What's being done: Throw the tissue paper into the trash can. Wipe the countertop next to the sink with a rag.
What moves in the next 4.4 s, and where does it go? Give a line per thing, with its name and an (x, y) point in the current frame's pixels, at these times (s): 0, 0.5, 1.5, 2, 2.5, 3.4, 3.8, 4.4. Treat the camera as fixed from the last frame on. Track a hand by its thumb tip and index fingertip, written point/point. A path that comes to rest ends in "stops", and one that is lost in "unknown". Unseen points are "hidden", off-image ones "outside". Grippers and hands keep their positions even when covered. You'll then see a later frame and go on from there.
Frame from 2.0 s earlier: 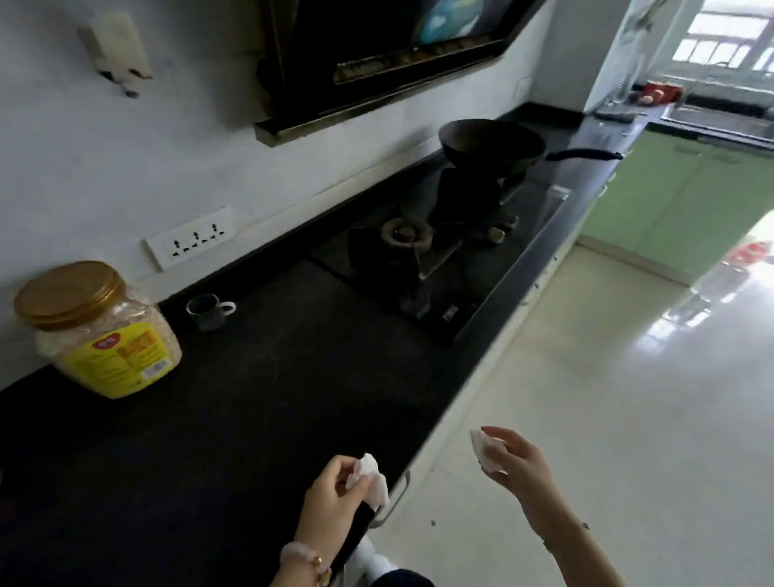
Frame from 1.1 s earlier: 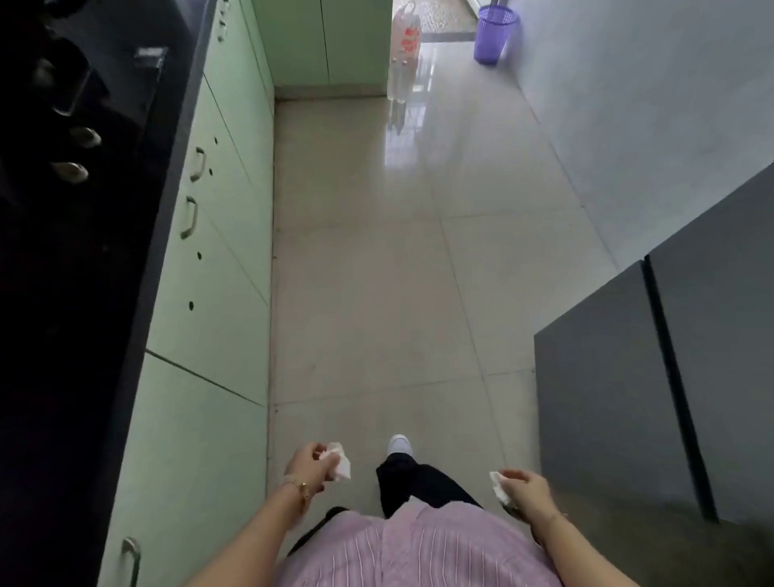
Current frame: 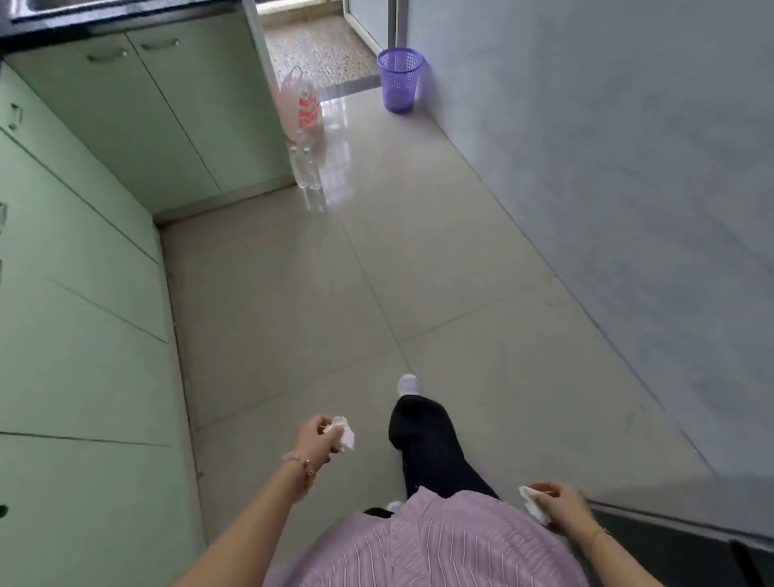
crumpled white tissue: (342, 433) (303, 348) (362, 144) (370, 105) (389, 55) (392, 79) stops
crumpled white tissue: (533, 503) (468, 280) (476, 161) (464, 99) (460, 72) (407, 75) stops
left hand: (343, 429)/(341, 431) (308, 295)/(309, 299) (379, 63)/(376, 64) (385, 24)/(387, 20) outside (389, 26)/(389, 27) (382, 10)/(385, 7) unknown
right hand: (523, 499)/(526, 500) (456, 226)/(456, 230) (467, 91)/(467, 92) (460, 25)/(457, 29) (445, 2)/(448, 4) (422, 23)/(419, 23) (434, 5)/(430, 3) unknown

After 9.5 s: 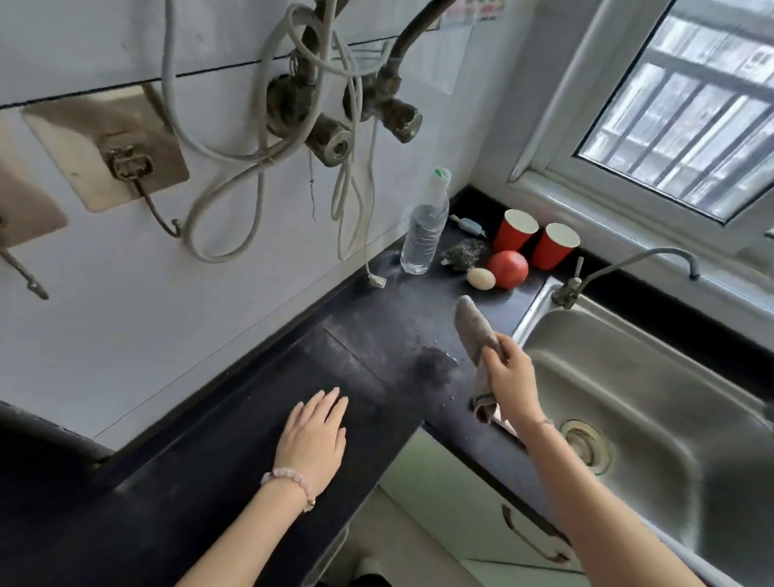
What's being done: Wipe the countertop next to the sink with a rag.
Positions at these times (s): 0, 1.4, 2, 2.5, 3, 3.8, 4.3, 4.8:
folded grey rag: (480, 355) (463, 327) (440, 322) (413, 397) (459, 418) (378, 388) (314, 416) (259, 440)
left hand: (334, 460)/(336, 424) (312, 428)/(305, 391) (310, 426)/(307, 391) (307, 429)/(305, 395) (314, 431)/(306, 397) (301, 429)/(302, 397) outside outside
right hand: (486, 348)/(478, 338) (453, 325)/(451, 310) (431, 318)/(430, 306) (419, 414)/(409, 390) (453, 439)/(451, 410) (382, 402)/(371, 384) (298, 396)/(293, 385) (241, 449)/(232, 417)

